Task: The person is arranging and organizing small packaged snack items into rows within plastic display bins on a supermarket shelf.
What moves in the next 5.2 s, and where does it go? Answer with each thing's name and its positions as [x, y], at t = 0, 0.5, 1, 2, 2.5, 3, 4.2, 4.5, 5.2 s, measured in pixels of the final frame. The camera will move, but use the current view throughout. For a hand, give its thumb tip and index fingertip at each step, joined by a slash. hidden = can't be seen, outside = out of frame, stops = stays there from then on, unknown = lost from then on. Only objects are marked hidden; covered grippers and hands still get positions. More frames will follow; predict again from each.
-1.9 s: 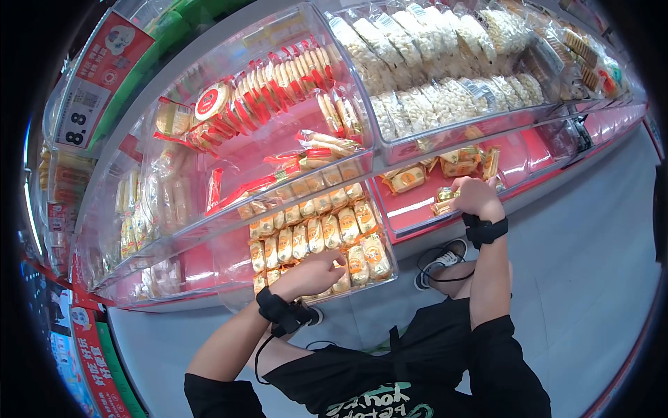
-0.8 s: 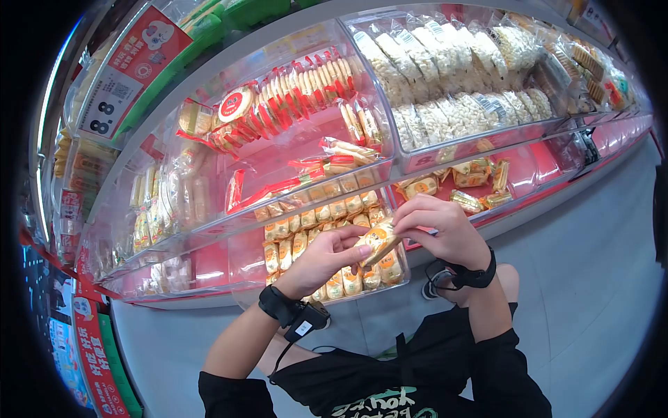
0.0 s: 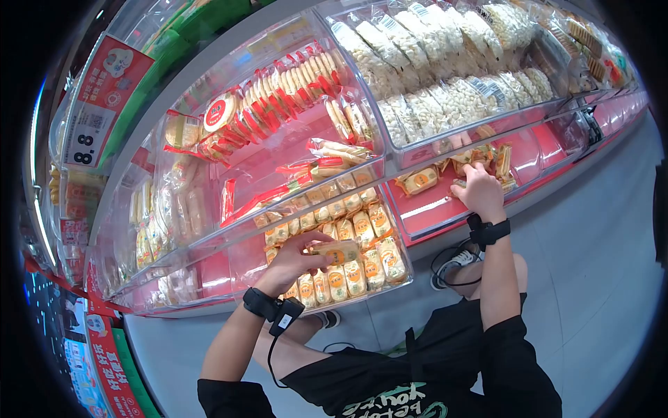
yellow-orange wrapped snack cake: [336, 252] [351, 261] [368, 262] stops
yellow-orange wrapped snack cake: [459, 186] [457, 191] [456, 190] [455, 208] [424, 212] [376, 262] [345, 275] stops
yellow-orange wrapped snack cake: [503, 162] [503, 162] [503, 162] [503, 162] [503, 162] [503, 162] [504, 156] [500, 157] [410, 226]
left hand: [334, 259]/[330, 245] [351, 263]/[350, 247] [369, 262]/[359, 241] [343, 256]/[355, 237] [357, 260]/[362, 241] [369, 257]/[368, 237] [348, 281]/[335, 289] [351, 281]/[335, 288] [343, 267]/[341, 258]
right hand: [455, 187]/[466, 176] [455, 190]/[465, 180] [457, 196]/[463, 185] [464, 203]/[462, 197] [434, 216]/[431, 197] [393, 259]/[378, 249] [487, 172]/[499, 163] [486, 175]/[496, 174] [428, 216]/[433, 217]

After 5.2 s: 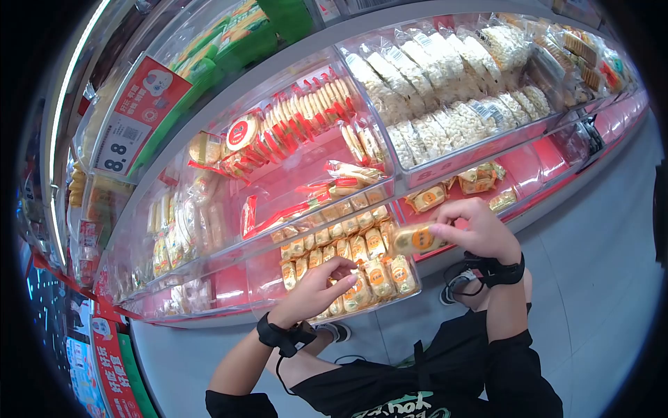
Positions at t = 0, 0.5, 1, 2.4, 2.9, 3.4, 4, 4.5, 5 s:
yellow-orange wrapped snack cake: [417, 239] [381, 290] [335, 284] [364, 290] [367, 292] [344, 291] stops
yellow-orange wrapped snack cake: [502, 200] [502, 200] [502, 200] [502, 200] [466, 213] [473, 189] [393, 293] [359, 274] [355, 268]
left hand: [356, 277]/[354, 269] [385, 299]/[380, 278] [335, 287]/[328, 290] [371, 293]/[364, 287] [369, 299]/[372, 283] [366, 301]/[372, 285] [384, 311]/[402, 278] [376, 291]/[366, 274] [341, 277]/[339, 263]
right hand: [433, 229]/[438, 231] [385, 284]/[393, 273] [465, 186]/[471, 183] [488, 188]/[501, 177] [487, 202]/[490, 195] [480, 183]/[478, 176] [403, 257]/[397, 252] [380, 269]/[376, 246] [386, 276]/[400, 266]

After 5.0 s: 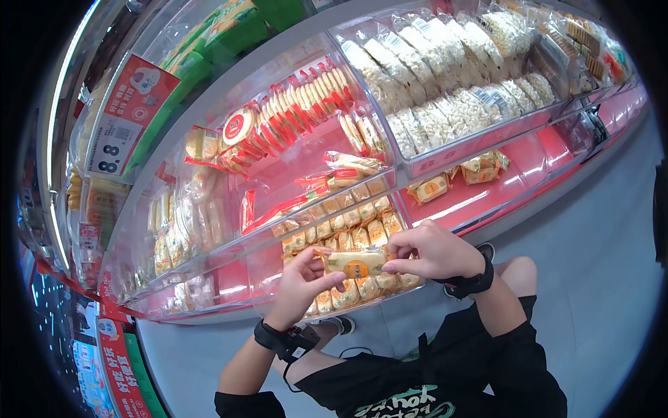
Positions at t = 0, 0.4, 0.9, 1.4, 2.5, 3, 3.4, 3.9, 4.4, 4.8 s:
yellow-orange wrapped snack cake: [355, 263] [303, 286] [328, 288] stops
yellow-orange wrapped snack cake: hidden hidden hidden hidden hidden hidden hidden [424, 225] [320, 314] [290, 299]
yellow-orange wrapped snack cake: hidden hidden hidden hidden hidden hidden hidden [438, 230] [344, 299] [345, 251]
left hand: [342, 271]/[340, 257] [294, 276]/[294, 268] [326, 278]/[322, 274] [332, 289]/[318, 268] [302, 316]/[301, 293] [311, 313]/[315, 299] [314, 307]/[320, 297] [309, 304]/[314, 296] [320, 325]/[324, 277] [308, 308]/[287, 286]
right hand: [389, 270]/[403, 260] [403, 244]/[400, 237] [447, 209]/[439, 205] [434, 217]/[433, 206] [442, 168]/[431, 156] [460, 188]/[441, 179] [451, 207]/[430, 200] [451, 236]/[408, 218] [355, 315]/[302, 285] [352, 280]/[322, 221]

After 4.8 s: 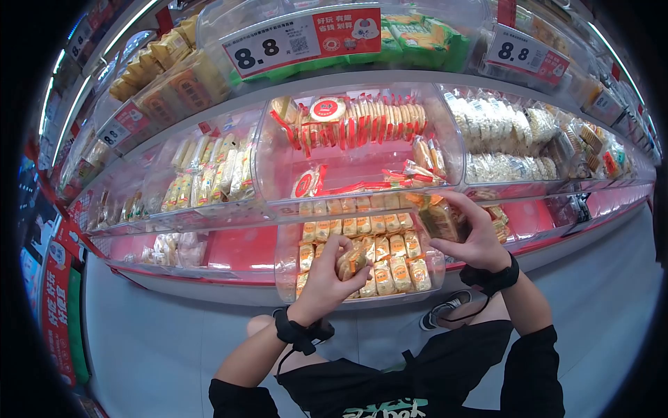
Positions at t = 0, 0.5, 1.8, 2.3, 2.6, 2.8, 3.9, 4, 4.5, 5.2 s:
yellow-orange wrapped snack cake: [352, 262] [359, 263] [332, 270] [328, 277] [330, 281] [329, 285] hidden hidden hidden [373, 264]
yellow-orange wrapped snack cake: [440, 218] [467, 208] [501, 202] [496, 203] [489, 203] [489, 203] [453, 222] [431, 231] [418, 246] [331, 251]
yellow-orange wrapped snack cake: hidden [454, 233] [486, 227] [482, 227] [477, 228] [478, 227] [466, 225] [464, 226] [456, 234] [446, 244]
left hand: [368, 274]/[353, 251] [370, 286]/[359, 246] [324, 271]/[340, 254] [329, 273]/[325, 254] [333, 281]/[328, 265] [332, 284]/[326, 268] [409, 258]/[403, 226] [424, 255]/[413, 220] [408, 259]/[403, 232] [327, 251]/[334, 231]
right hand: [434, 244]/[434, 194] [453, 229]/[467, 179] [492, 218]/[506, 180] [484, 218]/[499, 181] [479, 218]/[493, 181] [479, 218]/[492, 181] [445, 242]/[460, 192] [435, 250]/[436, 211] [432, 263]/[432, 221] [439, 250]/[438, 235]

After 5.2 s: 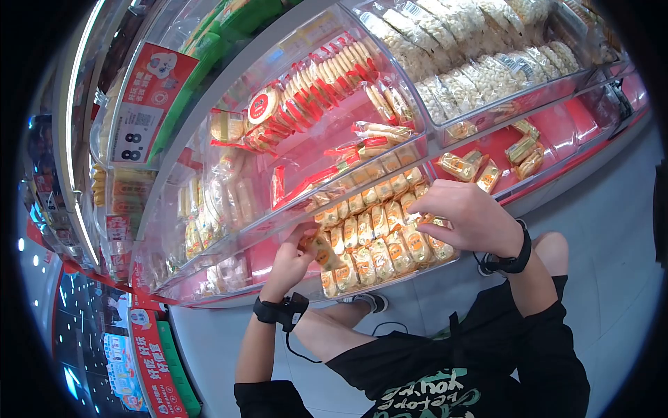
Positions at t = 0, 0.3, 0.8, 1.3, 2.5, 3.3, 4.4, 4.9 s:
yellow-orange wrapped snack cake: [322, 250] [332, 272] [332, 276] hidden hidden hidden hidden hidden
yellow-orange wrapped snack cake: [433, 220] [431, 221] [435, 201] [423, 235] [373, 243] [313, 261] [329, 273] [335, 272]
left hand: [317, 252]/[319, 228] [327, 267]/[332, 250] [333, 274]/[321, 256] [406, 269]/[402, 230] [364, 259]/[362, 221] [316, 278]/[325, 273] [324, 278]/[323, 261] [326, 281]/[325, 263]
right hand: [424, 230]/[417, 212] [420, 231]/[417, 214] [422, 213]/[408, 179] [442, 213]/[413, 167] [398, 247]/[393, 227] [408, 240]/[403, 227] [339, 276]/[340, 262] [335, 281]/[336, 260]

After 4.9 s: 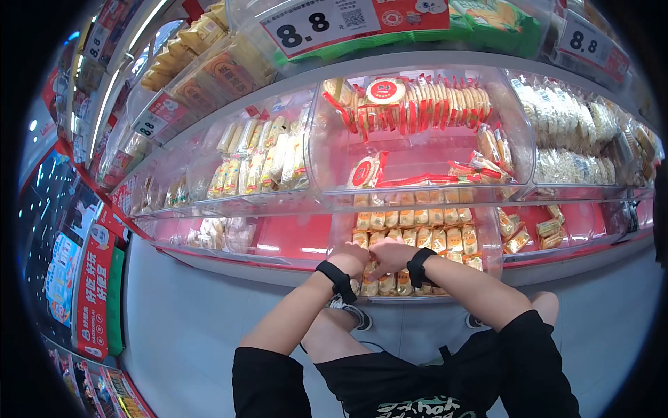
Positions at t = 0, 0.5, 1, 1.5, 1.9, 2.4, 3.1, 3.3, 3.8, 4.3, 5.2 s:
yellow-orange wrapped snack cake: [506, 224] [506, 224] [506, 224] [506, 224] [508, 221] [511, 217] [464, 251] [464, 238] [474, 226] [462, 228] [466, 229]
yellow-orange wrapped snack cake: hidden hidden hidden hidden hidden hidden [467, 257] [481, 248] [490, 236] [530, 223] [530, 220]
left hand: [357, 280]/[360, 261] [355, 282]/[364, 266] [364, 275]/[380, 256] [373, 289]/[370, 280] [373, 280]/[373, 276] [404, 292]/[406, 284] [472, 279]/[466, 221] [466, 248]/[458, 230] [471, 244]/[464, 223] [455, 216]/[455, 216] [459, 219]/[454, 223]
right hand: [370, 282]/[373, 263] [371, 281]/[375, 257] [514, 250]/[505, 240] [520, 228]/[528, 205] [502, 238]/[503, 221] [516, 234]/[518, 211] [458, 263]/[470, 234] [470, 261]/[479, 225] [490, 247]/[497, 229] [535, 235]/[543, 223] [536, 233]/[543, 223]

